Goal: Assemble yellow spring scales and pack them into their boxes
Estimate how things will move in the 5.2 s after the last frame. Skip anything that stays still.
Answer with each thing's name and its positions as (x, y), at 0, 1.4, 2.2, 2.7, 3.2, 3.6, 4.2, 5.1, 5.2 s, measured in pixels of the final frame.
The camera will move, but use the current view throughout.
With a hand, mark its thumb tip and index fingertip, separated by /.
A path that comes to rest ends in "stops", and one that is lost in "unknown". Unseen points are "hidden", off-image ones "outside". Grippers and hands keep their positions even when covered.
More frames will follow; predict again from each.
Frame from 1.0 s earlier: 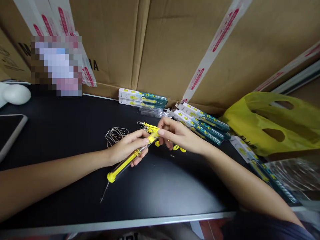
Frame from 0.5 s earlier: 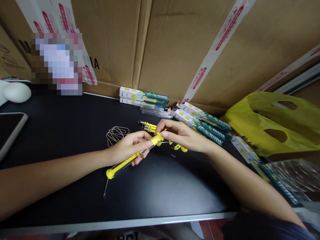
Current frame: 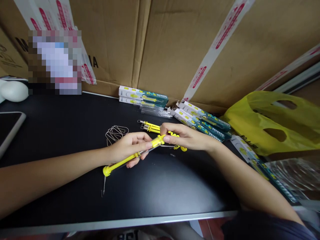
yellow and clear spring scale: (135, 155) (135, 158) (134, 164) (134, 162) (135, 156) (135, 158) (136, 156) (140, 155) (140, 154)
left hand: (155, 144)/(150, 149) (157, 146)/(151, 151) (157, 150)/(151, 155) (156, 147)/(150, 153) (154, 144)/(147, 148) (153, 144)/(146, 148) (152, 141)/(145, 144) (152, 142)/(160, 151) (151, 143)/(157, 156)
right hand: (162, 140)/(168, 142) (159, 141)/(161, 144) (153, 140)/(165, 148) (156, 141)/(164, 147) (159, 141)/(161, 144) (157, 138)/(159, 144) (157, 145)/(157, 139) (165, 136)/(162, 137) (165, 136)/(163, 137)

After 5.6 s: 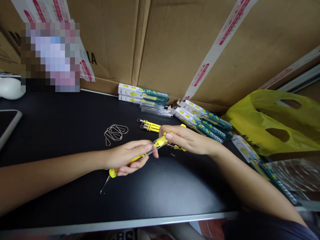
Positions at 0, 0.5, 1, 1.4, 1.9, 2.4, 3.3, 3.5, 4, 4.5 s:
yellow and clear spring scale: (140, 156) (140, 155) (143, 149) (147, 146) (167, 124) (168, 125) (170, 123) (170, 124) (172, 124) (173, 124)
left hand: (153, 146)/(156, 158) (152, 143)/(156, 155) (148, 140)/(156, 145) (152, 140)/(157, 141) (157, 150)/(160, 147) (159, 154)/(161, 146) (161, 155)/(152, 150) (160, 154)/(153, 153) (159, 153)/(160, 156) (155, 151)/(162, 158)
right hand: (165, 136)/(166, 145) (163, 133)/(164, 144) (160, 127)/(151, 128) (158, 125)/(147, 126) (179, 104)/(167, 104) (179, 105)/(169, 107) (184, 100)/(174, 104) (179, 104)/(174, 105) (183, 104)/(175, 104) (185, 103)/(175, 104)

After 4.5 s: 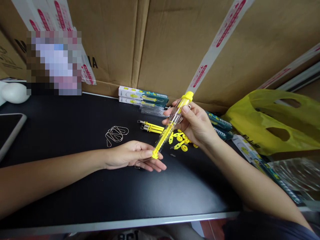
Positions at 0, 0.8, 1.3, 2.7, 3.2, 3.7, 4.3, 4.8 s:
yellow and clear spring scale: (171, 125) (175, 119) (176, 117) (177, 119) (175, 123) (170, 126) (172, 124) (156, 140)
left hand: (155, 152)/(161, 159) (157, 146)/(160, 150) (151, 143)/(154, 154) (154, 153)/(151, 153) (160, 175)/(157, 175) (158, 172)/(155, 175) (159, 174)/(155, 176) (148, 134)/(147, 129)
right hand: (183, 105)/(173, 106) (187, 102)/(183, 102) (186, 104)/(184, 104) (191, 95)/(183, 99) (183, 100)/(176, 103) (177, 105)/(169, 107) (181, 102)/(173, 104) (166, 117)/(164, 118)

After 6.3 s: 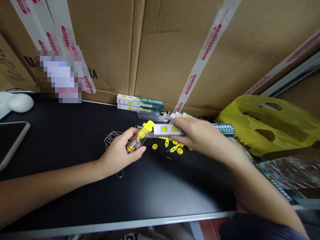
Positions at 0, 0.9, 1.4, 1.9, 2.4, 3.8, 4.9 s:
yellow and clear spring scale: (138, 138) (141, 146) (149, 162) (143, 155) (142, 158) (154, 166) (156, 154)
long white and teal box: (191, 130) (177, 160) (185, 173) (193, 165) (194, 163) (190, 166) (191, 162)
left hand: (144, 146)/(143, 137) (152, 159)/(150, 144) (156, 173)/(155, 162) (150, 161)/(150, 154) (144, 164)/(145, 156) (151, 169)/(160, 155) (151, 154)/(151, 154)
right hand: (170, 136)/(171, 130) (165, 163)/(161, 148) (156, 180)/(159, 160) (166, 160)/(164, 153) (166, 163)/(161, 153) (163, 167)/(161, 160) (164, 160)/(161, 151)

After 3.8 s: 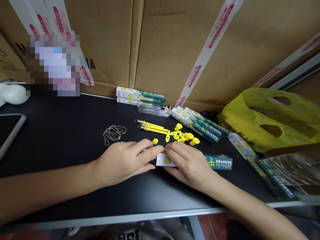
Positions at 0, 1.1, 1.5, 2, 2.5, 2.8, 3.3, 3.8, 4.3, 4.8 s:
yellow and clear spring scale: (154, 161) (156, 149) hidden hidden hidden hidden hidden hidden hidden hidden
long white and teal box: (193, 161) (194, 157) (186, 168) (189, 160) (186, 165) (186, 164) (187, 164) (186, 164) (185, 159) (162, 152)
left hand: (152, 163)/(160, 149) (151, 148)/(152, 148) (150, 163)/(150, 167) (153, 152)/(149, 151) (152, 159)/(151, 164) (153, 156)/(153, 159) (146, 161)/(157, 145) (151, 159)/(150, 157) (152, 151)/(151, 152) (135, 119)/(135, 118)
right hand: (163, 162)/(162, 154) (165, 155)/(162, 145) (157, 170)/(155, 158) (164, 157)/(162, 147) (158, 167)/(155, 153) (158, 166)/(163, 153) (159, 165)/(164, 155) (158, 167)/(163, 157) (159, 163)/(163, 148) (162, 166)/(158, 143)

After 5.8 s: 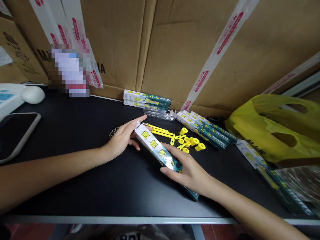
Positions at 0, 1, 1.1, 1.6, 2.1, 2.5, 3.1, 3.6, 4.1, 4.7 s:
long white and teal box: (165, 157) (166, 158) (165, 157) (151, 139) (148, 127) (149, 124) (152, 127) (153, 125) (157, 128) (159, 121)
left hand: (141, 121)/(146, 116) (146, 127)/(149, 115) (147, 130)/(150, 116) (129, 108)/(136, 104) (119, 103)/(123, 106) (119, 102)/(120, 106) (121, 109)/(125, 112) (121, 106)/(125, 109) (126, 112)/(128, 116) (125, 105)/(125, 110)
right hand: (162, 170)/(158, 144) (162, 171)/(158, 145) (162, 170)/(158, 145) (164, 173)/(160, 143) (172, 159)/(176, 133) (181, 150)/(184, 137) (186, 144)/(187, 138) (192, 139)/(193, 139) (193, 141)/(191, 137) (195, 133)/(192, 136)

